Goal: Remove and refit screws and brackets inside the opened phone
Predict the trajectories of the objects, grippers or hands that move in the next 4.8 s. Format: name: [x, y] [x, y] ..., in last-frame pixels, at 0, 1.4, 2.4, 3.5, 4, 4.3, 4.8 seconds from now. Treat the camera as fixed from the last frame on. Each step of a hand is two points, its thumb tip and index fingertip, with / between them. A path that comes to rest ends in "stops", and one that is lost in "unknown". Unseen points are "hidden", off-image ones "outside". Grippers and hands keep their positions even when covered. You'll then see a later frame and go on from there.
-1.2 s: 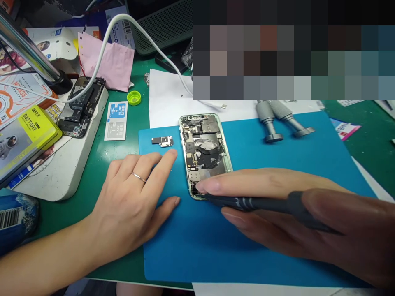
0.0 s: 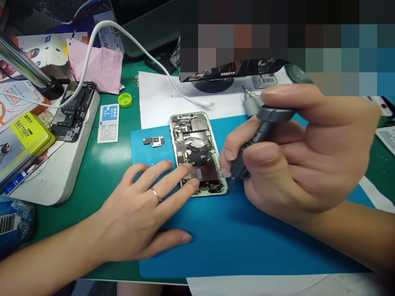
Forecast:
dark gray precision screwdriver: [258, 140] [265, 151] [252, 154] [249, 154] stops
small square metal bracket: [192, 174] hidden hidden hidden [131, 165] [126, 165] hidden
left hand: [192, 232]/[196, 185] [210, 206]/[195, 173] [207, 191]/[190, 181] [188, 178]/[183, 183] [143, 155]/[146, 154] [137, 156]/[140, 155] [138, 158]/[140, 159]
right hand: [241, 150]/[275, 95] [242, 157]/[244, 132] [232, 159]/[231, 135] stops

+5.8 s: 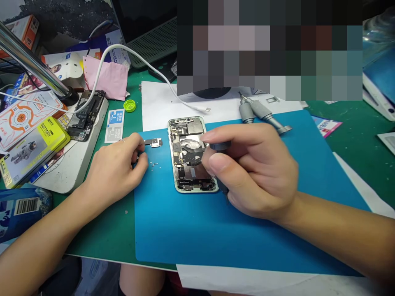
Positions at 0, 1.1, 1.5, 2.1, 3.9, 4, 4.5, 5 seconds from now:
dark gray precision screwdriver: [218, 155] [218, 157] [217, 156] [217, 156] hidden [327, 156] [291, 150] [268, 146]
left hand: [143, 156]/[141, 155] [137, 155]/[138, 153] [140, 155]/[140, 154] [144, 155]/[142, 153] [161, 170]/[160, 171] [184, 202]/[182, 191] [213, 266]/[229, 223] [206, 257]/[224, 220]
right hand: [209, 161]/[202, 142] [208, 161]/[201, 142] [208, 161]/[200, 144] [209, 160]/[200, 144] [269, 155]/[253, 116] [257, 153]/[239, 132] [249, 143]/[237, 152] [248, 146]/[236, 135]

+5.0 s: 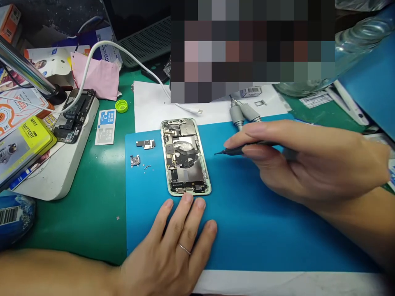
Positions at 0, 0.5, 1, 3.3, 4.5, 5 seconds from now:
dark gray precision screwdriver: [259, 149] [211, 174] [204, 179] [175, 179] [176, 181] [169, 180]
right hand: [240, 149]/[228, 137] [188, 175]/[198, 128] unknown

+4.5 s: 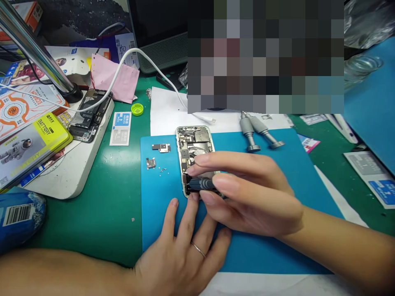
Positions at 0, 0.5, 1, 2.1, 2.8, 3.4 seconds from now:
dark gray precision screwdriver: [205, 184] [205, 183] [204, 177] [206, 177] [214, 172] [236, 161]
left hand: [215, 260]/[230, 228] [215, 260]/[229, 229] [214, 260]/[230, 231] [214, 260]/[230, 231] [213, 263]/[231, 230] [244, 289]/[235, 266]
right hand: [203, 188]/[199, 195] [198, 186]/[207, 177] [196, 184]/[223, 169] [209, 182]/[223, 159] [202, 176]/[225, 139] [211, 174]/[271, 134]

